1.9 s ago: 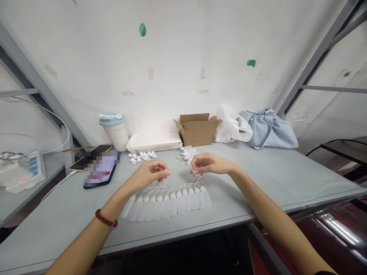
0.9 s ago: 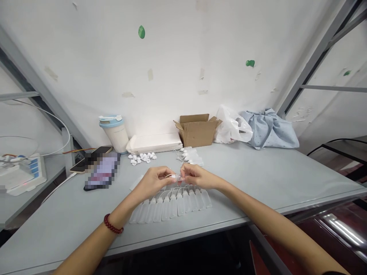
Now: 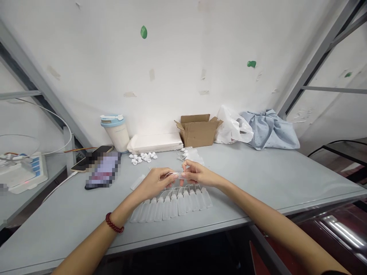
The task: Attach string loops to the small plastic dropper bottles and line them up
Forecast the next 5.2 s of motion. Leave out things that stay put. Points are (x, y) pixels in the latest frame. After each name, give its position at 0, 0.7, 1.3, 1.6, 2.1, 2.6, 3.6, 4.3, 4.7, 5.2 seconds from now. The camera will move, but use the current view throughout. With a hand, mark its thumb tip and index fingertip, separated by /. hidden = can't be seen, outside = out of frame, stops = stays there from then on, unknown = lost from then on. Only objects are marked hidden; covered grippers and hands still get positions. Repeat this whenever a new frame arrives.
small translucent dropper bottle: (181, 176) (179, 171) (181, 171) (179, 172) (180, 172) (194, 153) (195, 163) stops
small translucent dropper bottle: (207, 199) (207, 199) (207, 199) (207, 199) (207, 199) (207, 199) (207, 199) (208, 199) (209, 192) (185, 178)
small white bottle cap: (175, 175) (174, 170) (174, 172) (173, 172) (174, 172) (188, 152) (191, 162) stops
small white bottle cap: hidden hidden hidden hidden hidden hidden (148, 159) (149, 166) (152, 163) (171, 173)
left hand: (178, 175)/(179, 182) (177, 172)/(176, 181) (174, 175)/(172, 181) (175, 172)/(172, 184) (175, 170)/(169, 183) (152, 158)/(153, 159) (144, 164)/(151, 162) (150, 167)/(150, 169) (154, 163)/(149, 166) (176, 177)/(171, 174)
right hand: (181, 174)/(186, 172) (182, 168)/(183, 174) (182, 166)/(187, 175) (181, 169)/(180, 169) (181, 166)/(191, 175) (191, 151)/(191, 155) (197, 163)/(204, 168) (205, 197)/(217, 197) (204, 191)/(215, 193) (187, 180)/(186, 184)

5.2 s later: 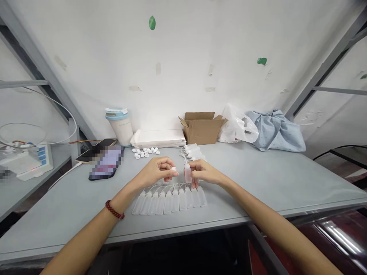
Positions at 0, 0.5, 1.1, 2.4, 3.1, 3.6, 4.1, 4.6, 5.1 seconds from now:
small translucent dropper bottle: (188, 174) (185, 174) (183, 171) (181, 170) (182, 168) (184, 166) (181, 171) (185, 172) (186, 173)
left hand: (179, 173)/(174, 170) (181, 172)/(181, 172) (179, 171)/(177, 169) (176, 167)/(177, 168) (177, 168)/(177, 168) (177, 169)/(177, 171) (178, 170)/(175, 174) (180, 170)/(178, 172) (180, 172)/(178, 176)
right hand: (190, 177)/(189, 180) (187, 180)/(186, 184) (181, 178)/(180, 169) (183, 170)/(179, 169) (185, 167)/(180, 166) (186, 164)/(182, 163) (183, 170)/(182, 167) (185, 165)/(185, 166) (185, 167)/(185, 168)

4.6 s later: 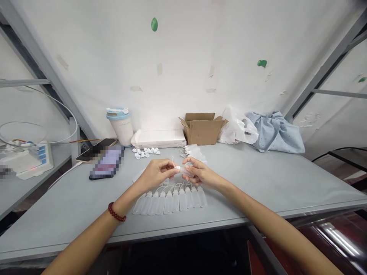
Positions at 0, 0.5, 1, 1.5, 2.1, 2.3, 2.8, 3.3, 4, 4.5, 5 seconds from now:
left hand: (181, 170)/(178, 173) (180, 172)/(179, 176) (181, 169)/(173, 182) (183, 175)/(184, 175) (182, 170)/(183, 172) (182, 172)/(181, 177) (178, 164)/(177, 173) (181, 170)/(183, 172) (179, 167)/(179, 172) (180, 168)/(181, 172) (177, 164)/(176, 167)

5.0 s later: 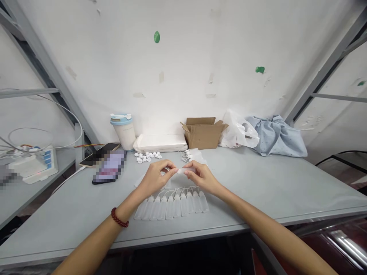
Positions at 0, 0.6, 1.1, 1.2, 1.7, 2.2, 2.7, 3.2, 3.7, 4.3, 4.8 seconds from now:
small translucent dropper bottle: (183, 171) (186, 172) (184, 174) (185, 174) (185, 176) (186, 174) (183, 171) (185, 175) (203, 152) (203, 150) (192, 146)
small white bottle cap: (177, 170) (178, 174) (178, 176) (178, 176) (180, 177) (180, 175) (178, 172) (180, 175) (197, 151) (198, 148) (187, 147)
small white bottle cap: hidden hidden hidden hidden hidden hidden hidden hidden (144, 158) (153, 162) (152, 163)
left hand: (178, 169)/(177, 171) (181, 175)/(180, 181) (182, 176)/(179, 186) (182, 176)/(178, 188) (184, 179)/(178, 187) (184, 178)/(181, 186) (182, 171)/(181, 183) (182, 176)/(176, 190) (143, 158)/(147, 158) (153, 163)/(157, 162) (153, 165)/(154, 164)
right hand: (184, 171)/(184, 171) (183, 174)/(182, 170) (184, 175)/(181, 172) (184, 174)/(182, 172) (187, 164)/(190, 177) (187, 166)/(192, 177) (186, 168)/(186, 174) (185, 168)/(194, 178) (203, 151)/(198, 149) (207, 149)/(203, 144) (192, 145)/(190, 143)

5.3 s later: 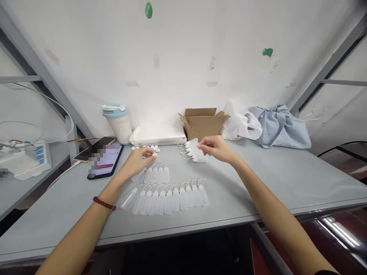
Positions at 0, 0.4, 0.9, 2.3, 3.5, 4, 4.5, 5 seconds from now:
small translucent dropper bottle: (204, 196) (204, 196) (209, 185) (180, 163) stops
small white bottle cap: (155, 154) (164, 161) (165, 161) (172, 164) stops
left hand: (157, 156)/(155, 155) (167, 163)/(164, 164) (168, 163)/(165, 165) (175, 165)/(174, 168) (176, 161)/(175, 168) (176, 168)/(173, 167) (176, 167)/(175, 168) (177, 165)/(174, 176)
right hand: (199, 145)/(201, 151) (203, 196)/(215, 196) (205, 187)/(217, 187) (183, 169)/(181, 163) (184, 157)/(185, 165) (184, 157)/(186, 168) (185, 156)/(186, 167) (185, 157)/(182, 160)

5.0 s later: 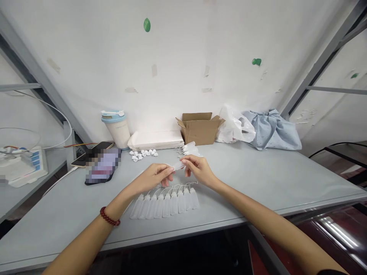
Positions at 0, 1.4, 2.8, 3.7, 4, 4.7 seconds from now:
small translucent dropper bottle: (178, 166) (179, 169) (194, 152) (186, 163) stops
small white bottle cap: (173, 168) (173, 170) (188, 152) (181, 159) stops
left hand: (175, 168)/(173, 180) (175, 172)/(171, 182) (159, 161)/(162, 159) (159, 164)/(159, 163) (153, 164)/(157, 166) (156, 161)/(156, 163)
right hand: (183, 160)/(180, 164) (181, 162)/(187, 173) (197, 148)/(194, 146) (184, 166)/(182, 169) (190, 196)/(208, 207) (194, 198)/(208, 203)

